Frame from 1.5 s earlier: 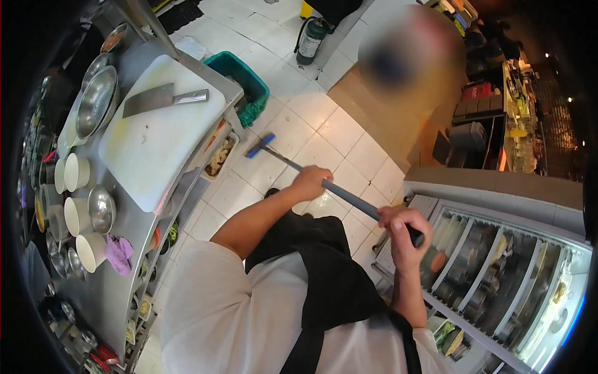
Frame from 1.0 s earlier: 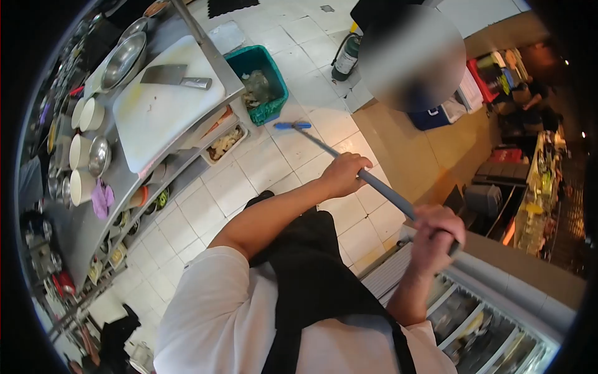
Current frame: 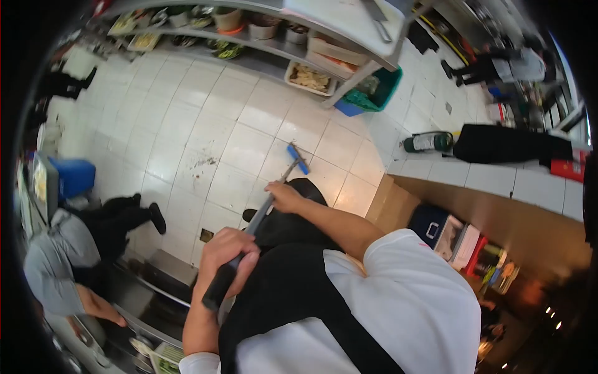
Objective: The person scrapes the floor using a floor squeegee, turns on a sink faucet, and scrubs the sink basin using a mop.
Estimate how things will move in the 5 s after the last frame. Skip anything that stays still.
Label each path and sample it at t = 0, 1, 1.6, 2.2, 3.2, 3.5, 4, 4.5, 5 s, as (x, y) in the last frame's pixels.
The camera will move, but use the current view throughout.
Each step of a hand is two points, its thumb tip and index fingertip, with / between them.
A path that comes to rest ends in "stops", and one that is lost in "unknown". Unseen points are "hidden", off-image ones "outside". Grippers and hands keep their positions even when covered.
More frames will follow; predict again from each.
blue floor squeegee with long gray handle: (262, 211) (197, 261) (190, 195) (152, 182) (154, 228) (141, 236) (164, 240) (147, 251) (168, 275)
left hand: (256, 253)/(251, 251) (179, 321)/(179, 318) (163, 244)/(159, 243) (108, 213)/(107, 214) (110, 250)/(112, 250) (94, 262)/(99, 263) (122, 264)/(122, 263) (128, 263)/(128, 267) (125, 294)/(128, 298)
right hand: (270, 199)/(266, 189) (217, 236)/(215, 235) (208, 174)/(211, 169) (182, 168)/(180, 165) (182, 211)/(179, 214) (170, 215)/(169, 217) (187, 221)/(186, 225) (160, 241)/(158, 241) (191, 252)/(190, 253)

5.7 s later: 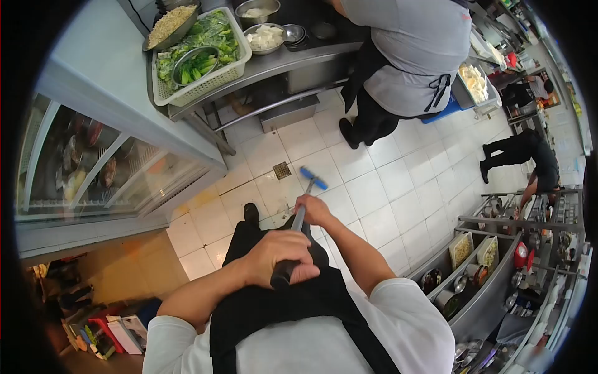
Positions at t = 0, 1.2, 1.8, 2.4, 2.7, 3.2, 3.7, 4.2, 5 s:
blue floor squeegee with long gray handle: (299, 219) (280, 211) (275, 172) (275, 224) (272, 218) (253, 174) (242, 169) (242, 213) (248, 225)
left hand: (314, 265)/(306, 259) (205, 222)/(203, 215) (194, 233)/(191, 227) (205, 246)/(202, 243) (194, 241)/(191, 236) (185, 263)/(183, 260) (240, 165)/(240, 144) (255, 215)/(264, 206) (266, 217)/(276, 214)
right hand: (295, 209)/(299, 206) (296, 261)/(301, 251) (286, 205)/(286, 199) (297, 272)/(299, 260) (290, 269)/(292, 259) (262, 212)/(264, 198) (236, 179)/(244, 164) (227, 243)/(229, 250) (211, 260)/(209, 265)

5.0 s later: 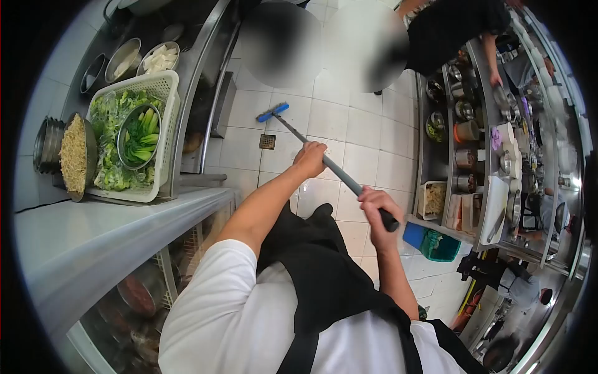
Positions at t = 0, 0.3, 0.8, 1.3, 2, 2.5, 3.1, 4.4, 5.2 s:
blue floor squeegee with long gray handle: (334, 167) (359, 216) (364, 178) (391, 228) (390, 248) (378, 193) (396, 268) (380, 287) (350, 295)
left hand: (323, 158)/(326, 148) (346, 207)/(351, 204) (352, 163)/(354, 159) (373, 216)/(376, 217) (377, 243)/(375, 242) (369, 179)/(369, 178) (379, 247)/(381, 244) (364, 265)/(363, 262) (333, 276)/(333, 274)
right hand: (367, 203)/(369, 210) (404, 254)/(403, 262) (389, 215)/(391, 222) (435, 286)/(430, 290) (435, 285)/(427, 294) (397, 226)/(397, 231) (435, 324)/(433, 322) (412, 328)/(418, 325) (389, 318)/(387, 316)

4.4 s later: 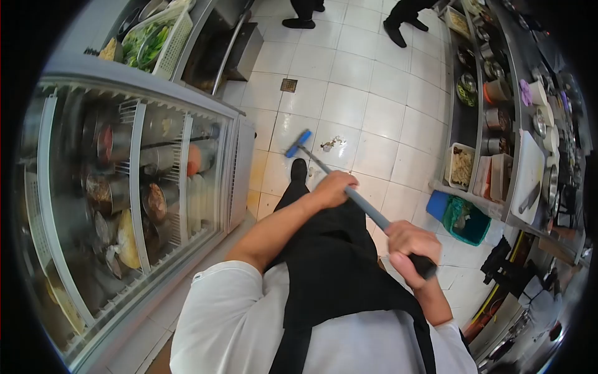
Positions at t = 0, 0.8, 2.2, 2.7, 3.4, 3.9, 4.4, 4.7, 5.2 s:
blue floor squeegee with long gray handle: (360, 201) (320, 208) (420, 208) (408, 205) (377, 220) (376, 223) (445, 301) (457, 294) (462, 256)
left hand: (354, 187)/(354, 184) (317, 198)/(318, 197) (409, 199)/(410, 199) (395, 190)/(398, 190) (364, 203)/(365, 202) (359, 205)/(359, 202) (432, 284)/(432, 284) (440, 275)/(440, 274) (440, 242)/(440, 244)
right hand: (389, 255)/(402, 257) (349, 221)/(350, 222) (481, 261)/(474, 255) (451, 251)/(446, 254) (416, 281)/(411, 276) (406, 277)/(404, 276) (458, 343)/(457, 344) (469, 353)/(467, 352) (492, 290)/(491, 292)

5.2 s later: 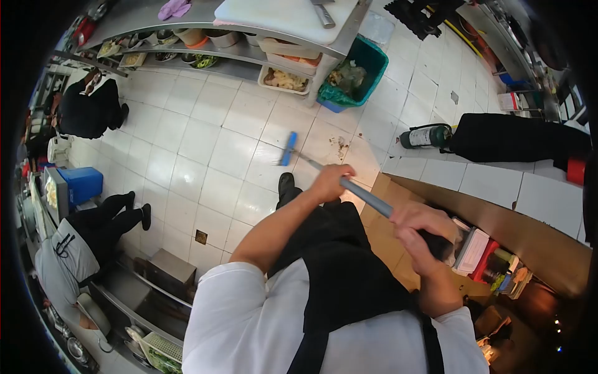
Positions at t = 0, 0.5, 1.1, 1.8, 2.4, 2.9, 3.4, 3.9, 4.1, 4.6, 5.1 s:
blue floor squeegee with long gray handle: (358, 191) (346, 158) (386, 205) (443, 172) (483, 143) (491, 100) (453, 94) (401, 241) (421, 221) (465, 141) (467, 104)
left hand: (349, 176)/(352, 174) (332, 148)/(339, 145) (378, 194)/(382, 191) (419, 171)/(418, 170) (458, 147)/(457, 147) (464, 106)/(469, 107) (481, 146)/(477, 148) (441, 241)/(438, 241) (468, 225)/(462, 221) (530, 160)/(518, 145) (522, 93)/(507, 83)
right hand: (401, 228)/(404, 228) (394, 193)/(392, 192) (431, 262)/(428, 258) (518, 181)/(511, 190) (547, 161)/(540, 165) (528, 88)/(528, 87) (415, 148)/(419, 149) (378, 242)/(377, 244) (394, 217)/(394, 218) (425, 129)/(423, 131) (432, 111)/(430, 112)

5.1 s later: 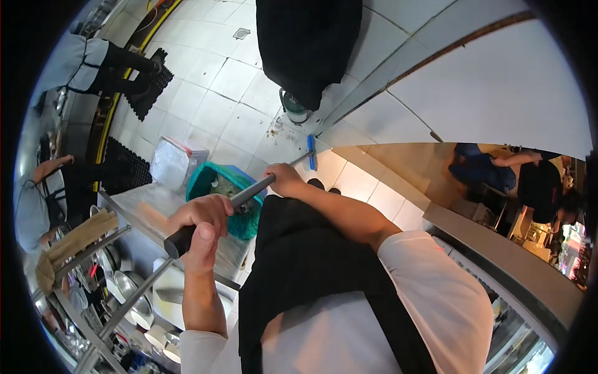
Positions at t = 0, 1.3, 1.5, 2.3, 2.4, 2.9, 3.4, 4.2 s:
blue floor squeegee with long gray handle: (255, 188) (326, 169) (312, 171) (271, 147) (257, 149) (199, 100) (219, 100) (234, 61)
left hand: (208, 231)/(207, 234) (183, 65)/(194, 56) (188, 44)/(201, 35) (168, 64)/(169, 65) (175, 49)/(176, 50) outside/(234, 1) outside outside
right hand: (268, 176)/(268, 176) (322, 153)/(318, 156) (313, 161)/(312, 164) (266, 144)/(264, 143) (242, 147)/(238, 147) (177, 100)/(184, 105) (205, 94)/(212, 104) (210, 48)/(215, 56)

